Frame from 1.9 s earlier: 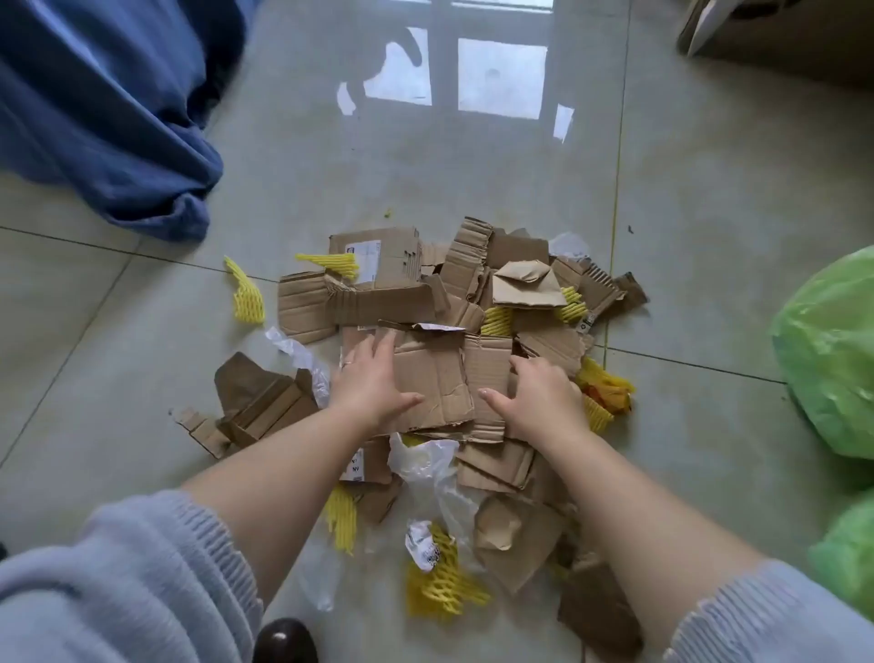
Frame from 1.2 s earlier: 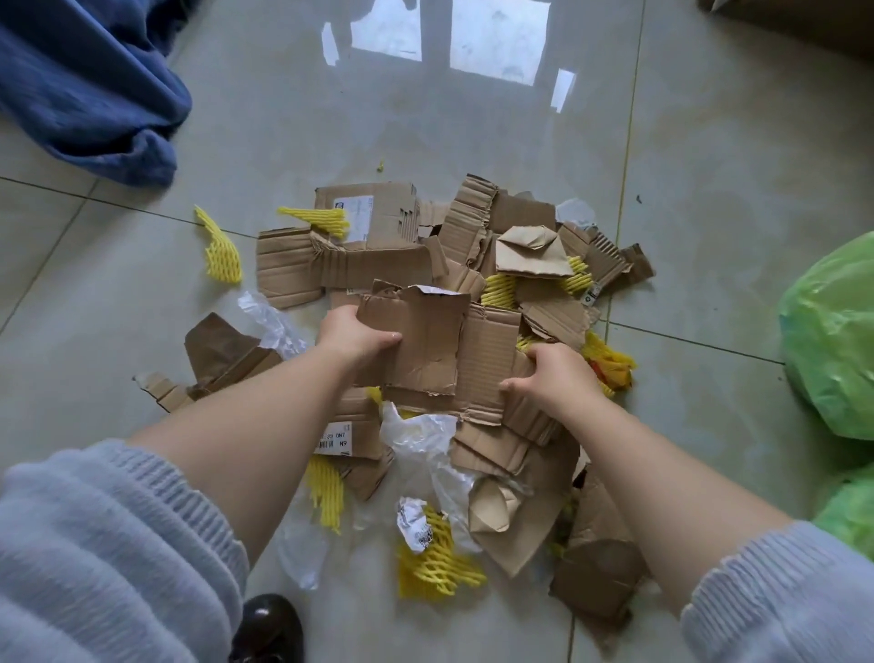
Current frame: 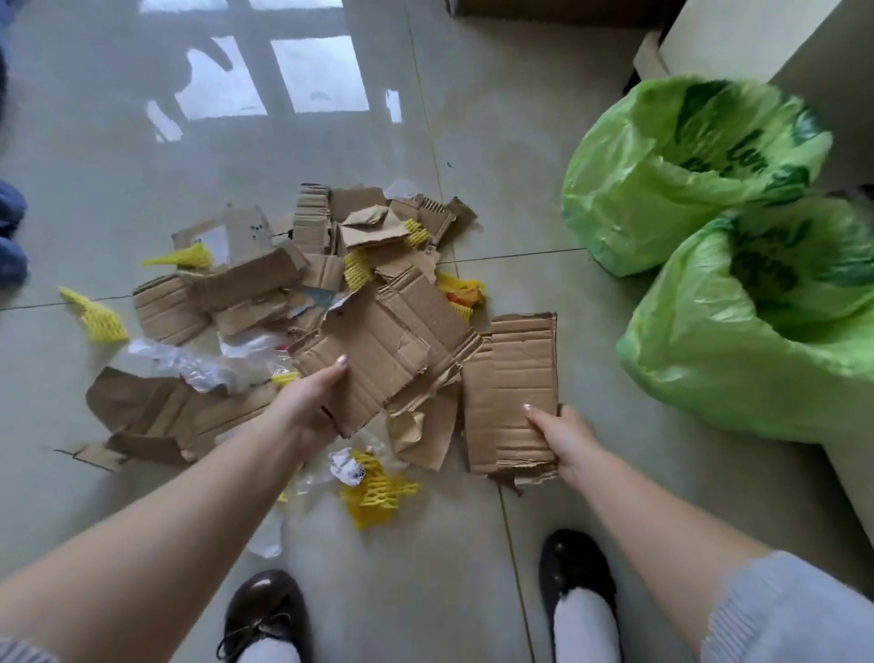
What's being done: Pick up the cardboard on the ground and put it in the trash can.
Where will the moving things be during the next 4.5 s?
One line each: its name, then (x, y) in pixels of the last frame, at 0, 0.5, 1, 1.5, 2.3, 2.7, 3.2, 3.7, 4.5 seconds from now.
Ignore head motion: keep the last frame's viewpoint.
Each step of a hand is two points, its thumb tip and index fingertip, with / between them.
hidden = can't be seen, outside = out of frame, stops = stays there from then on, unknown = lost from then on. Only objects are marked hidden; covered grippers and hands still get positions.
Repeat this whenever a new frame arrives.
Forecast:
torn brown cardboard sheets: (382, 349) (391, 352) (638, 166) outside (818, 263) (800, 260) (757, 285) stops
creased cardboard stack: (511, 394) (510, 390) outside outside (854, 265) (828, 261) (787, 305) stops
yellow foam net strip: hidden (353, 298) (547, 56) outside (751, 229) (730, 235) (739, 230) (738, 184) (722, 139)
left hand: (352, 366)/(357, 369) (361, 354)/(348, 356) (629, 157)/(632, 150) outside outside/(846, 220) (868, 283)/(818, 237) (752, 245)/(731, 196) (766, 165)/(762, 155) (689, 146)/(709, 109)
right hand: (517, 408)/(524, 408) (519, 400)/(520, 393) (854, 313)/(840, 316) outside (810, 285)/(828, 250) (799, 298)/(786, 284) (822, 227)/(813, 176) (786, 187)/(779, 175) (771, 147)/(735, 136)

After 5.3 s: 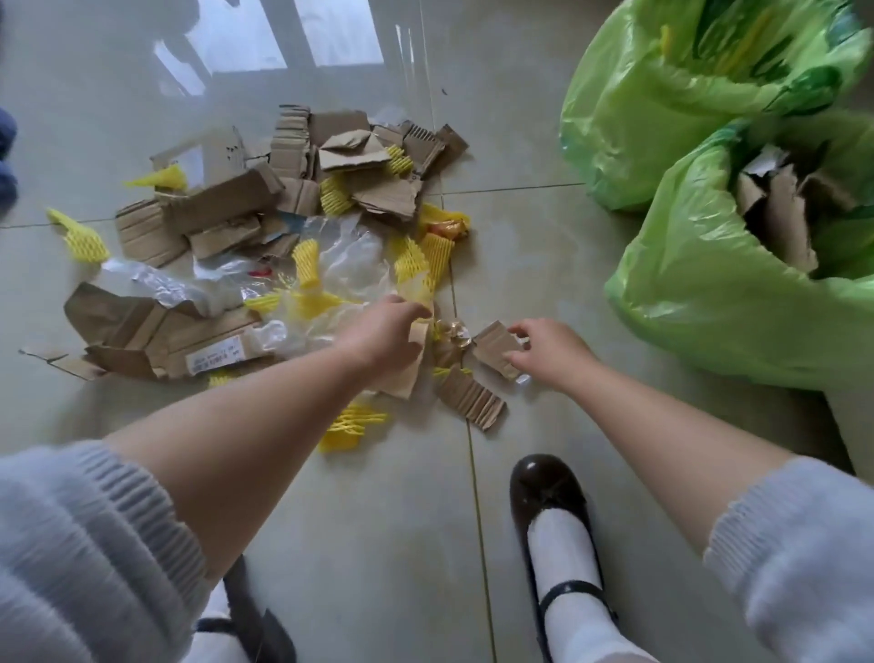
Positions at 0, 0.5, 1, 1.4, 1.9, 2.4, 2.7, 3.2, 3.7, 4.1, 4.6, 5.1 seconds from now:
folded cardboard and labeled scraps: (403, 362) (380, 368) (405, 311) (367, 299) (146, 148) (110, 155) (191, 178) (222, 172) (224, 190) (238, 208) (231, 202) (163, 181)
small cardboard scraps: (497, 349) (487, 347) (498, 342) (457, 408) (438, 242) (384, 133) (378, 133) (365, 167) (372, 171) (375, 170) (377, 175) (385, 166)
left hand: (416, 339)/(432, 304) (379, 355)/(395, 355) (415, 296)/(408, 282) (351, 288)/(356, 275) (169, 139)/(136, 138) (97, 150)/(115, 133) (180, 171)/(191, 165) (216, 159)/(219, 149) (216, 171)/(215, 158) (230, 197)/(225, 189) (229, 175)/(236, 170) (153, 140)/(146, 121)
right hand: (503, 353)/(507, 330) (482, 360)/(499, 311) (490, 333)/(491, 337) (458, 419)/(468, 403) (418, 245)/(422, 243) (366, 118)/(367, 119) (350, 116)/(352, 113) (345, 150)/(352, 143) (346, 156)/(351, 133) (349, 154)/(351, 125) (347, 153)/(353, 135) (360, 129)/(369, 121)

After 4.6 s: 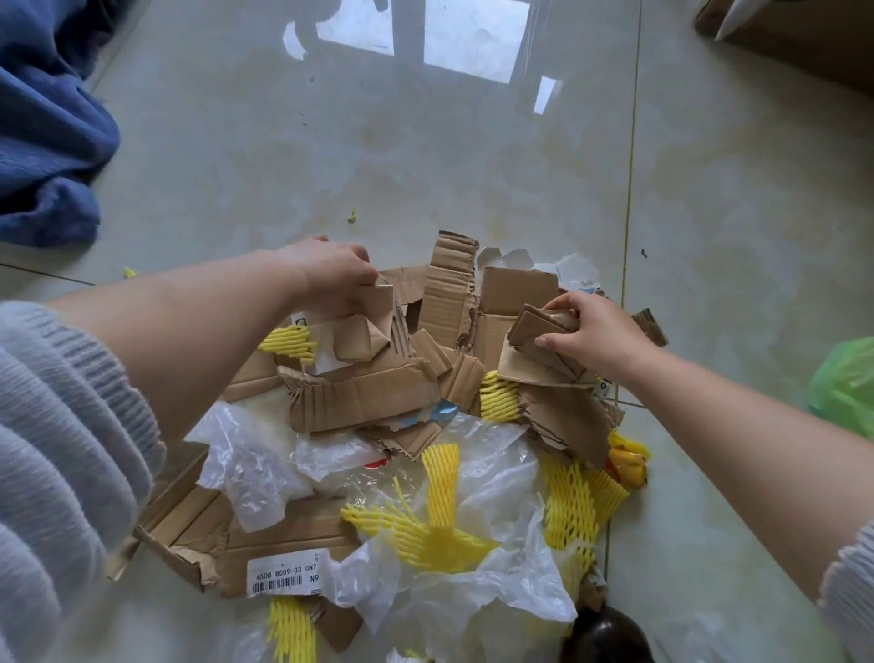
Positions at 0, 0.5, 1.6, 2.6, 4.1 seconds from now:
folded cardboard and labeled scraps: (355, 331) (295, 337) (425, 266) (577, 201) outside
small cardboard scraps: (544, 342) (574, 356) (566, 413) outside outside
left hand: (365, 301)/(371, 286) (300, 282)/(299, 252) (407, 247)/(386, 249) (546, 180)/(494, 147) outside
right hand: (533, 334)/(541, 302) (575, 331)/(579, 307) (563, 413)/(578, 390) outside outside

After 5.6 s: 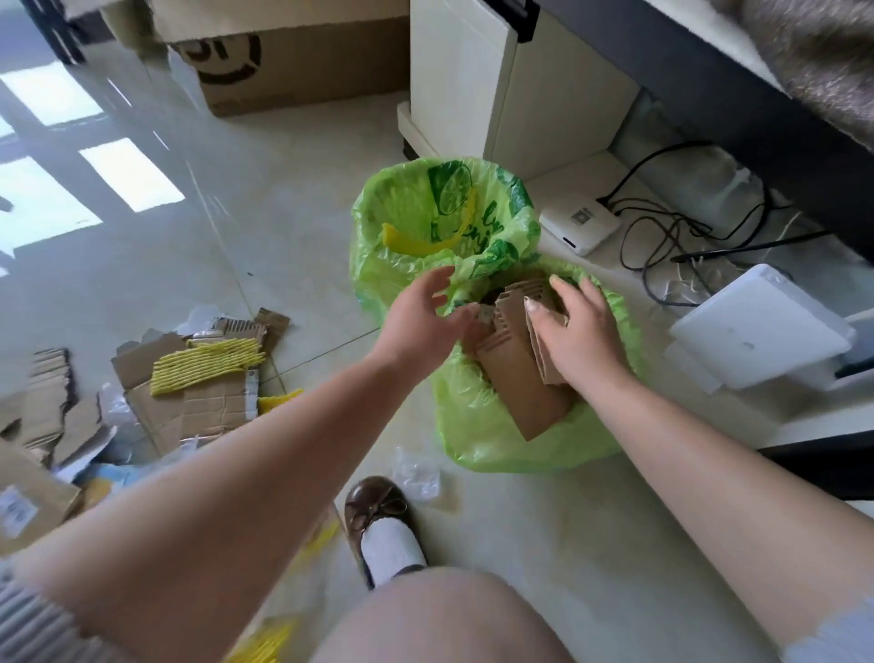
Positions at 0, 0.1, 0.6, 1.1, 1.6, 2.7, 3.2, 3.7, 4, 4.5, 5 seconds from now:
small cardboard scraps: (535, 328) (511, 317) (534, 344) (534, 344) (534, 344) (534, 344) (534, 344) (534, 344) (534, 344) hidden hidden
cardboard piece with white tape: (191, 399) (191, 399) (191, 399) (191, 399) (214, 403) (170, 402) (169, 398) (158, 371) (143, 319) (340, 302) (528, 303)
ragged corrugated cardboard pieces: (250, 329) (250, 329) (250, 329) (250, 329) (239, 328) (245, 330) (228, 345) (248, 301) (292, 285) (521, 296) (591, 327)
wide yellow foam net: (205, 364) (205, 364) (205, 364) (205, 364) (205, 364) (109, 387) (119, 386) (149, 300) (242, 308) (264, 317) (264, 317)
left hand: (477, 303)/(452, 264) (422, 306)/(402, 275) (146, 426)/(141, 408) (205, 395)/(170, 391) (218, 398)/(157, 370) (146, 399)/(141, 412) (150, 399)/(143, 407) (136, 357)/(139, 353) (114, 344)/(132, 323) (320, 296)/(336, 289) (537, 284)/(534, 249)
right hand: (531, 298)/(552, 271) (496, 285)/(514, 251) (220, 389)/(232, 358) (248, 340)/(261, 320) (235, 333)/(262, 315) (247, 354)/(251, 352) (230, 367)/(242, 365) (265, 308)/(266, 304) (306, 298)/(307, 290) (540, 318)/(536, 320) (622, 338)/(618, 350)

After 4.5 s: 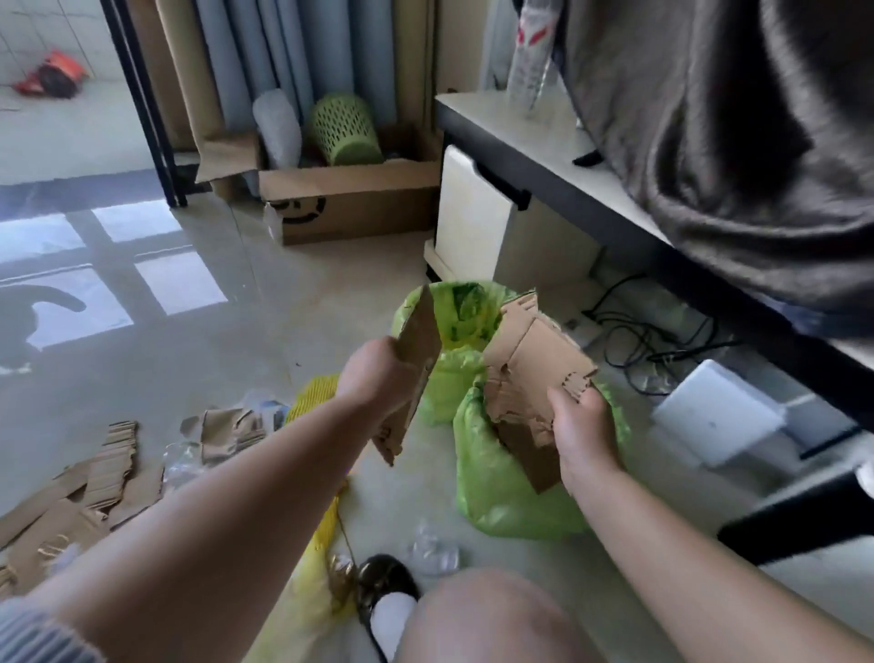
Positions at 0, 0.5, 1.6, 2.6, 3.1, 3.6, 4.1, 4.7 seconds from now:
cardboard piece with white tape: (412, 369) (539, 377) (535, 413) hidden hidden hidden hidden hidden
ragged corrugated cardboard pieces: (535, 369) (585, 396) (556, 416) hidden hidden hidden hidden hidden
ribbed cardboard and scraps: outside outside outside outside outside outside (34, 498) outside
cardboard with 4010 label: (52, 544) (52, 544) (52, 544) (52, 544) (53, 566) (101, 436) (114, 459) (121, 443)
left hand: (401, 364)/(407, 362) (545, 364)/(542, 341) (486, 382)/(469, 362) outside (24, 601)/outside outside (34, 506)/(1, 497) outside
right hand: (549, 385)/(546, 388) (609, 405)/(608, 414) (539, 373)/(549, 342) (48, 540)/(73, 503) (44, 570)/(67, 536) (94, 437)/(114, 436) (110, 453)/(126, 448) (118, 442)/(130, 439)

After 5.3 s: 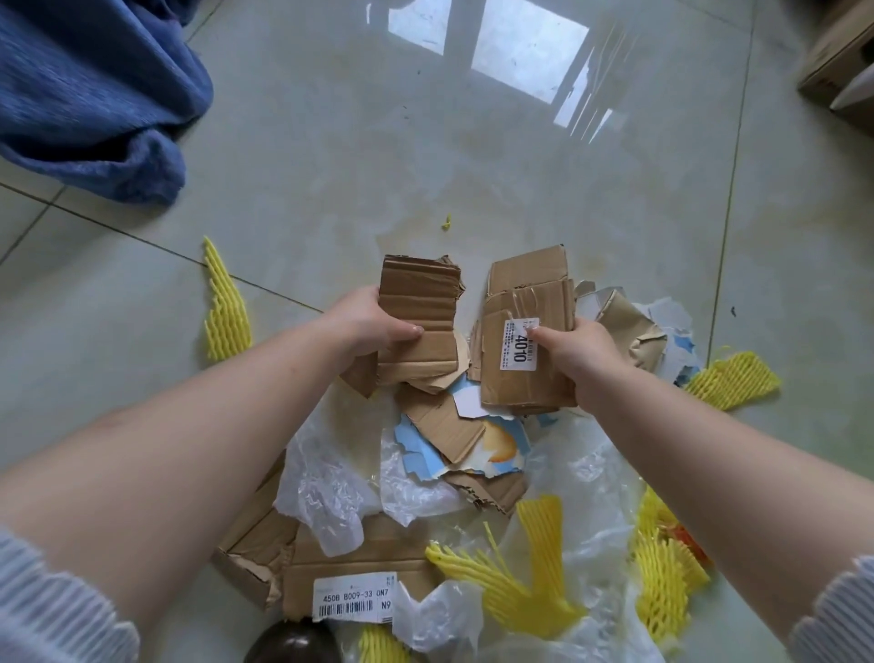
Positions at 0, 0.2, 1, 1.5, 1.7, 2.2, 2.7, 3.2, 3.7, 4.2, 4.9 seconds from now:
ribbed cardboard and scraps: (417, 319) (413, 302) (156, 487) (199, 460) (166, 460) (78, 450) (88, 464) (218, 464) hidden hidden outside
cardboard with 4010 label: (527, 332) (534, 331) (503, 364) (472, 372) (467, 379) (472, 393) (553, 387) outside hidden hidden outside
left hand: (430, 326)/(416, 305) (421, 312)/(408, 292) (181, 499)/(184, 486) (211, 465)/(188, 443) (182, 464)/(160, 447) (98, 455)/(94, 433) (114, 470)/(123, 447) (255, 479)/(189, 440) unknown
right hand: (527, 322)/(535, 320) (532, 321)/(540, 317) (497, 361)/(504, 363) (466, 365)/(482, 363) (458, 377)/(476, 376) (465, 392)/(481, 384) (557, 383)/(566, 364) outside unknown

